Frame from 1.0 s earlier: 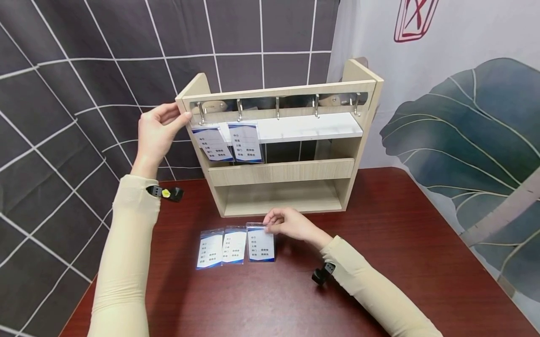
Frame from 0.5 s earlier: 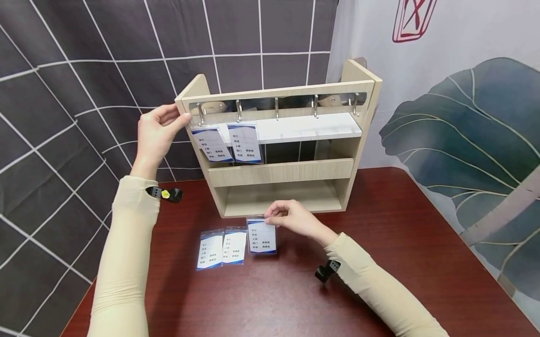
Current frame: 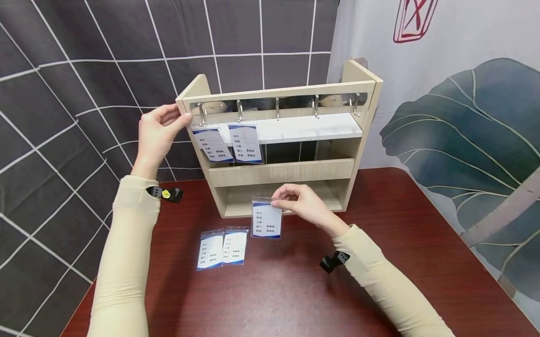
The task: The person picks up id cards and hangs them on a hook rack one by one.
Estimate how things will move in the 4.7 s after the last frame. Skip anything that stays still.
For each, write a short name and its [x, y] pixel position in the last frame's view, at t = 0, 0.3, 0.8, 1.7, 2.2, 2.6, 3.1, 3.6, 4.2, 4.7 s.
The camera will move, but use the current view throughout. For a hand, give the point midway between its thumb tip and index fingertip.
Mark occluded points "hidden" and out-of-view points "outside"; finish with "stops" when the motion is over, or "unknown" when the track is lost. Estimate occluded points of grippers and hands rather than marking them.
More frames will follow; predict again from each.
blue and white ID card: [267, 219] [270, 208] [275, 191] [280, 156] [280, 149] [278, 145] stops
right hand: [276, 204] [281, 192] [286, 173] [287, 132] [288, 125] [286, 121] [285, 118] stops

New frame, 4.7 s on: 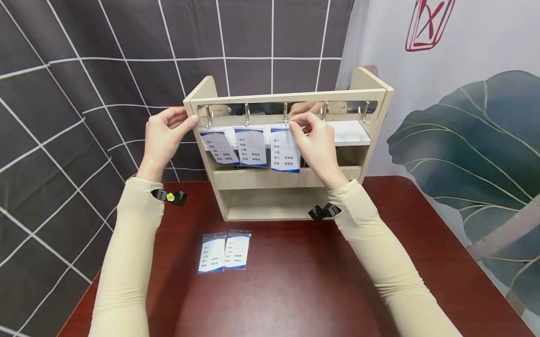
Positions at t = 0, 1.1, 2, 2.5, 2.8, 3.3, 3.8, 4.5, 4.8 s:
right hand: [294, 121] [295, 123] [314, 126] [334, 136] [340, 145] [341, 152] [335, 171] [325, 192] [322, 197]

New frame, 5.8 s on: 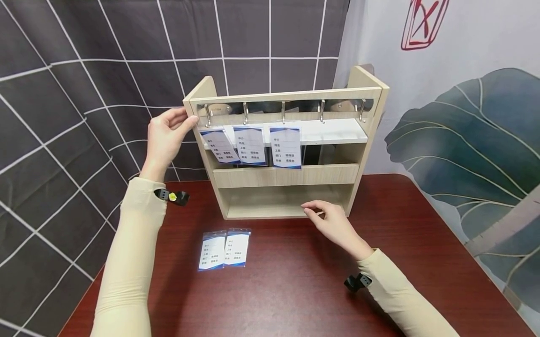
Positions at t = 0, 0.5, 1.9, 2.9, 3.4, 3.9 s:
right hand: [307, 209] [302, 213] [278, 219] [265, 221] [262, 225] [262, 228]

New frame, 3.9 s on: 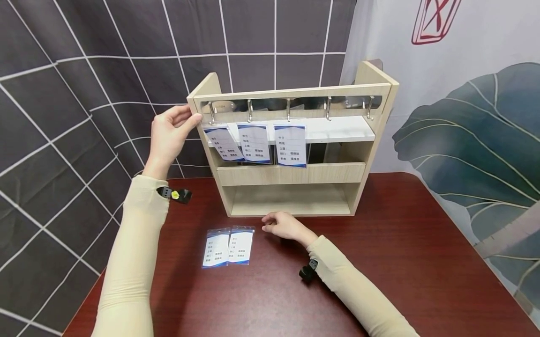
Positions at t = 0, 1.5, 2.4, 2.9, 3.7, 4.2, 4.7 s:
blue and white ID card: [240, 246] [240, 247] [243, 249] [249, 247] [259, 252] [274, 255] [279, 254]
right hand: [266, 226] [252, 232] [255, 237] [259, 235] [270, 236] [283, 239] [289, 236]

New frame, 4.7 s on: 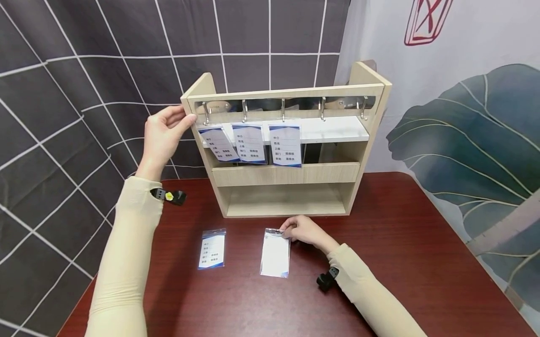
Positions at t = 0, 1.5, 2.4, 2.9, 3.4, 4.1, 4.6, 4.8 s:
blue and white ID card: [275, 254] [301, 199] [314, 160] [322, 147] stops
right hand: [285, 236] [313, 184] [327, 138] [335, 123] [334, 120] stops

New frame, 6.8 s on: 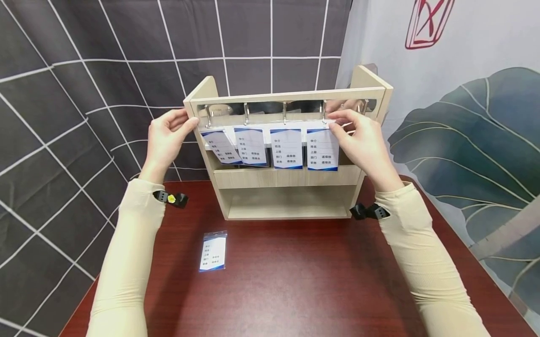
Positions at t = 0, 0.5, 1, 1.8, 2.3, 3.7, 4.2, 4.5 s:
right hand: [336, 118] [344, 119] [356, 126] [354, 159] [330, 194] [257, 236] [237, 235] [227, 236]

